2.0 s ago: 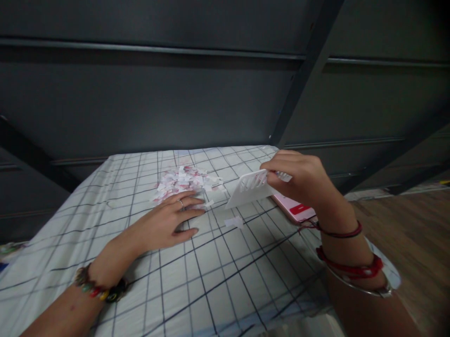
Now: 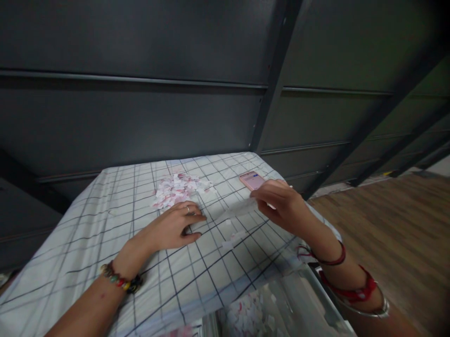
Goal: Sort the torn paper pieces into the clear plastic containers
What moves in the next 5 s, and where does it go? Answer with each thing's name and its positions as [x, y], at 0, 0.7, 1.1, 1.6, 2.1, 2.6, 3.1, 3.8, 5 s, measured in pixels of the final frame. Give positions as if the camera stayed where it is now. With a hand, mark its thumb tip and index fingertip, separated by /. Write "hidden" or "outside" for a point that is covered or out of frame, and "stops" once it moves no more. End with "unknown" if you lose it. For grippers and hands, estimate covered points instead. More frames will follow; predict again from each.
white slotted plastic scraper: [236, 209] [245, 213] [250, 222] [251, 239] [281, 270] [257, 212] [227, 173] [229, 176] [236, 182]
few white paper scraps: [233, 239] [233, 239] [233, 239] [241, 255] hidden hidden hidden hidden hidden
left hand: [200, 235]/[208, 223] [200, 234]/[208, 223] [200, 234]/[208, 223] [202, 237]/[208, 227] [202, 235]/[209, 226] [202, 232]/[209, 223] [193, 215]/[199, 210] stops
right hand: [258, 200]/[250, 203] [264, 206]/[257, 211] [275, 213]/[265, 215] [267, 226]/[258, 229] [302, 254]/[291, 260] [281, 202]/[272, 204] [237, 165]/[232, 167] [237, 171]/[233, 175] [246, 171]/[242, 176]

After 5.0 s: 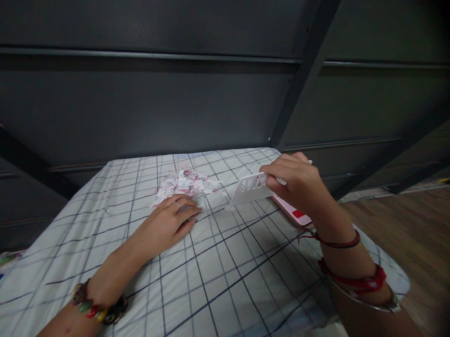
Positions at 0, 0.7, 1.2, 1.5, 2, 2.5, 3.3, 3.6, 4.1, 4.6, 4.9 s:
white slotted plastic scraper: [253, 187] [259, 182] [258, 188] [256, 189] [256, 188] [258, 179] [251, 197] [253, 204] [261, 217] [262, 232] [259, 228]
small white paper scraps: [229, 207] [230, 207] [231, 208] [232, 210] [232, 211] [232, 211] [231, 219] [235, 226] [238, 239] [249, 270] [249, 270]
left hand: [194, 219]/[203, 213] [194, 219]/[203, 213] [194, 219]/[203, 213] [194, 219]/[203, 213] [194, 219]/[203, 213] [195, 221]/[204, 216] [195, 221]/[205, 216] [196, 222]/[206, 217] [205, 252]/[214, 237] [206, 263]/[218, 242] [207, 268]/[220, 246]
right hand: [269, 174]/[262, 180] [278, 169]/[270, 173] [277, 173]/[270, 178] [275, 174]/[268, 180] [272, 176]/[267, 181] [280, 167]/[271, 170] [266, 182]/[259, 186] [269, 186]/[259, 191] [281, 201]/[269, 202] [291, 224]/[277, 225] [297, 223]/[283, 222]

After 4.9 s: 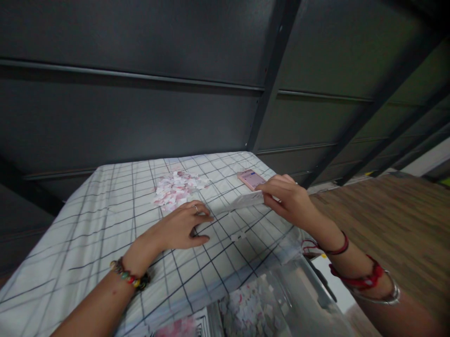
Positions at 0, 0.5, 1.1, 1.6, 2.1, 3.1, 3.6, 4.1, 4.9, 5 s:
white slotted plastic scraper: [243, 202] [252, 209] [260, 223] [279, 250] [303, 253] [235, 178] [231, 181] [213, 197] [203, 198] [203, 202]
left hand: [208, 239]/[216, 223] [209, 238]/[217, 224] [209, 240]/[218, 225] [214, 246]/[224, 230] [219, 245]/[228, 230] [186, 204]/[189, 198] [187, 205]/[189, 199] [188, 215]/[188, 197] [167, 235]/[152, 193] [165, 237]/[149, 196]
right hand: [264, 194]/[256, 196] [274, 203]/[266, 202] [275, 210]/[265, 210] [304, 240]/[293, 238] [328, 250]/[313, 244] [248, 175]/[244, 176] [246, 179]/[241, 181] [231, 191]/[223, 193] [223, 193]/[217, 198] [221, 195]/[216, 201]

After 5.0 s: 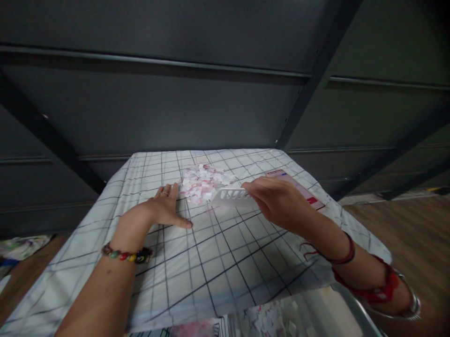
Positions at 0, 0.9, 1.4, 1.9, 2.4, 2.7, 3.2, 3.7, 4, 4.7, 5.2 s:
white slotted plastic scraper: [233, 198] [236, 199] [234, 198] [235, 208] [224, 208] [215, 233] [228, 242] [197, 250] [182, 303] outside [225, 292]
few pink paper scraps: [212, 210] [208, 216] [208, 216] [210, 219] [208, 225] [204, 247] [201, 268] [201, 268] [176, 319] hidden hidden
left hand: [189, 227]/[175, 184] [189, 228]/[173, 189] [189, 227]/[174, 189] [190, 227]/[174, 189] [178, 228]/[161, 203] [165, 239]/[152, 215] [146, 261]/[143, 234] [148, 277]/[147, 244] stops
right hand: [255, 192]/[248, 199] [259, 194]/[250, 201] [260, 197]/[251, 205] [260, 202]/[254, 212] [251, 204]/[235, 208] [245, 229]/[228, 236] [267, 249]/[243, 250] [226, 247]/[207, 240] [227, 291]/[202, 294] outside [266, 284]/[237, 269]

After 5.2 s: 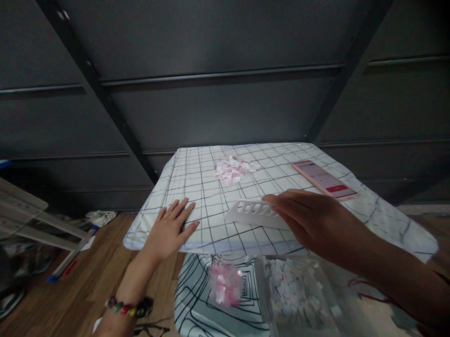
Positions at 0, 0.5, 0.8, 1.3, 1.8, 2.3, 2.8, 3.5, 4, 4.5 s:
white slotted plastic scraper: [255, 214] [265, 170] [258, 166] [244, 168] [237, 164] [236, 165] [236, 166] [242, 172] [238, 173] [242, 178]
small pink paper scrap: hidden hidden hidden hidden [229, 177] [228, 177] [228, 178] [227, 186] [225, 191] [225, 191]
left hand: [196, 223]/[194, 205] [227, 190]/[210, 177] [229, 186]/[208, 171] [227, 187]/[207, 175] [212, 182]/[202, 177] unknown
right hand: [283, 209]/[263, 203] [276, 161]/[269, 161] [270, 154]/[261, 157] [259, 158]/[246, 160] [252, 157]/[239, 156] [249, 157]/[239, 157] [250, 158]/[240, 159] [259, 162]/[246, 164] [253, 167]/[241, 167] [260, 171]/[249, 173]

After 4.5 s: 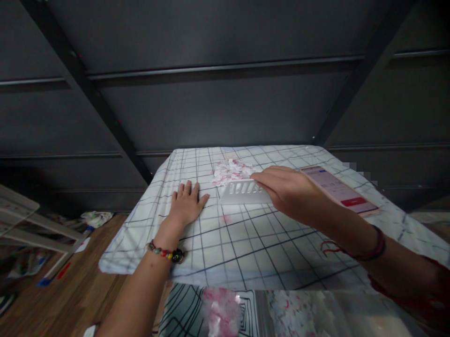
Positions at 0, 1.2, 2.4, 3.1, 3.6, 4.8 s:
white slotted plastic scraper: [243, 192] [239, 277] [247, 176] [244, 175] [237, 178] [262, 199]
single white paper scrap: hidden hidden [227, 190] [227, 190] [226, 196] [240, 218]
left hand: [207, 195]/[197, 184] [199, 243]/[196, 215] unknown
right hand: [266, 185]/[251, 186] [300, 272]/[261, 279] [263, 169]/[254, 168] [261, 170]/[249, 169] [257, 172]/[243, 170] [285, 187]/[273, 198]

